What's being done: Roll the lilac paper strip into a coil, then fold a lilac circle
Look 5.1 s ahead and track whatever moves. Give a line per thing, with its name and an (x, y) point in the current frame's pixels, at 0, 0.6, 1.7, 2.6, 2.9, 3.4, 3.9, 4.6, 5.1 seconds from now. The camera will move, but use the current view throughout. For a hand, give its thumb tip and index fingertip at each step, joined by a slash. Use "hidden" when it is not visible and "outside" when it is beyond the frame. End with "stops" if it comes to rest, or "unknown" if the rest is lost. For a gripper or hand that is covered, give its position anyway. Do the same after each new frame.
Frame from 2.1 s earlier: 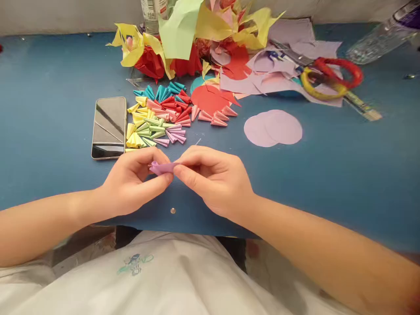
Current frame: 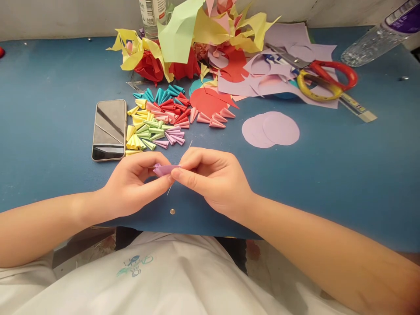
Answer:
lilac paper strip: (165, 170) (164, 169) (167, 170) (170, 173) (173, 174) (172, 167) (176, 163) (177, 170) (179, 170)
left hand: (184, 181)/(170, 183) (180, 178)/(165, 185) (175, 180)/(169, 184) (169, 183)/(171, 185) (171, 185)/(176, 184) (174, 177)/(172, 170) (173, 174)/(172, 172) (170, 177)/(175, 177) (174, 178)/(175, 180)
right hand: (167, 177)/(185, 179) (169, 177)/(171, 176) (172, 175)/(173, 179) (172, 179)/(173, 181) (169, 182)/(181, 186) (177, 174)/(171, 173) (179, 170)/(179, 175) (175, 175)/(177, 183) (172, 177)/(188, 180)

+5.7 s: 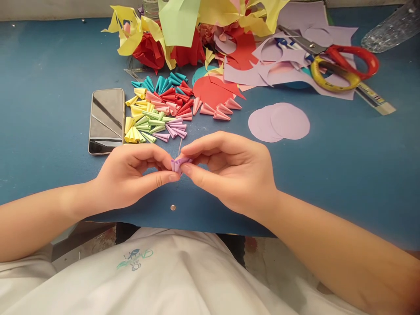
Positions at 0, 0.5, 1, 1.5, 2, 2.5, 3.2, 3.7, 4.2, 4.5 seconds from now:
lilac paper strip: (179, 164) (179, 161) (181, 172) (181, 160) (171, 158) (174, 161) (177, 174) (181, 181) (181, 174) (164, 142)
thin metal needle: (179, 151) (181, 148) (177, 149) (173, 150) (170, 150) (170, 153) (179, 167) (188, 168) hidden (221, 159)
left hand: (178, 177)/(176, 174) (179, 173)/(177, 170) (180, 186)/(185, 181) (176, 171)/(182, 166) (173, 170)/(169, 164) (179, 176)/(171, 170) (183, 188)/(186, 185) (188, 195)/(192, 193) (178, 179)/(178, 184) (160, 148)/(166, 143)
right hand: (178, 168)/(182, 160) (174, 173)/(188, 151) (176, 185)/(188, 185) (183, 164)/(189, 159) (176, 165)/(179, 161) (175, 165)/(180, 160) (173, 188)/(187, 187) (168, 201)/(194, 194) (196, 163)/(203, 176) (203, 123)/(210, 137)

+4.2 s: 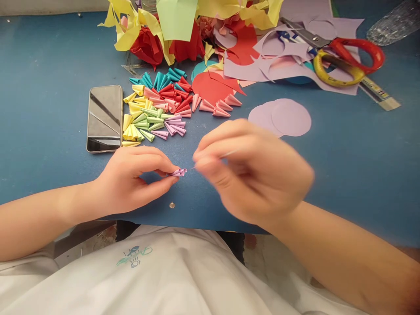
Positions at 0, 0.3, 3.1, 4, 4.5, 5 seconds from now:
lilac paper strip: (180, 172) (163, 140) stops
thin metal needle: hidden (218, 156) (195, 131) stops
lilac paper circle: (291, 117) (291, 117) (165, 173) (178, 150) (178, 148) (179, 147)
left hand: (176, 177)/(177, 182) (159, 147)/(164, 141) (131, 273)/(150, 243) (167, 176)/(171, 171) (170, 181)/(183, 167) (169, 178)/(176, 162)
right hand: (194, 161)/(201, 174) (202, 121)/(209, 135) (192, 188)/(181, 192) (187, 170)/(191, 166) (193, 162)/(190, 167) (193, 162)/(187, 167)

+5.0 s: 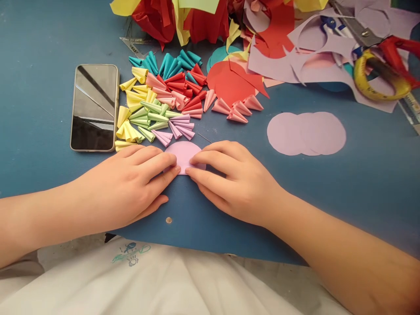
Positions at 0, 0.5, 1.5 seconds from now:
left hand: (167, 189)/(177, 169) (166, 191)/(178, 173) (157, 203)/(176, 176)
right hand: (197, 172)/(189, 177) (196, 175)/(189, 175) (191, 188)/(181, 172)

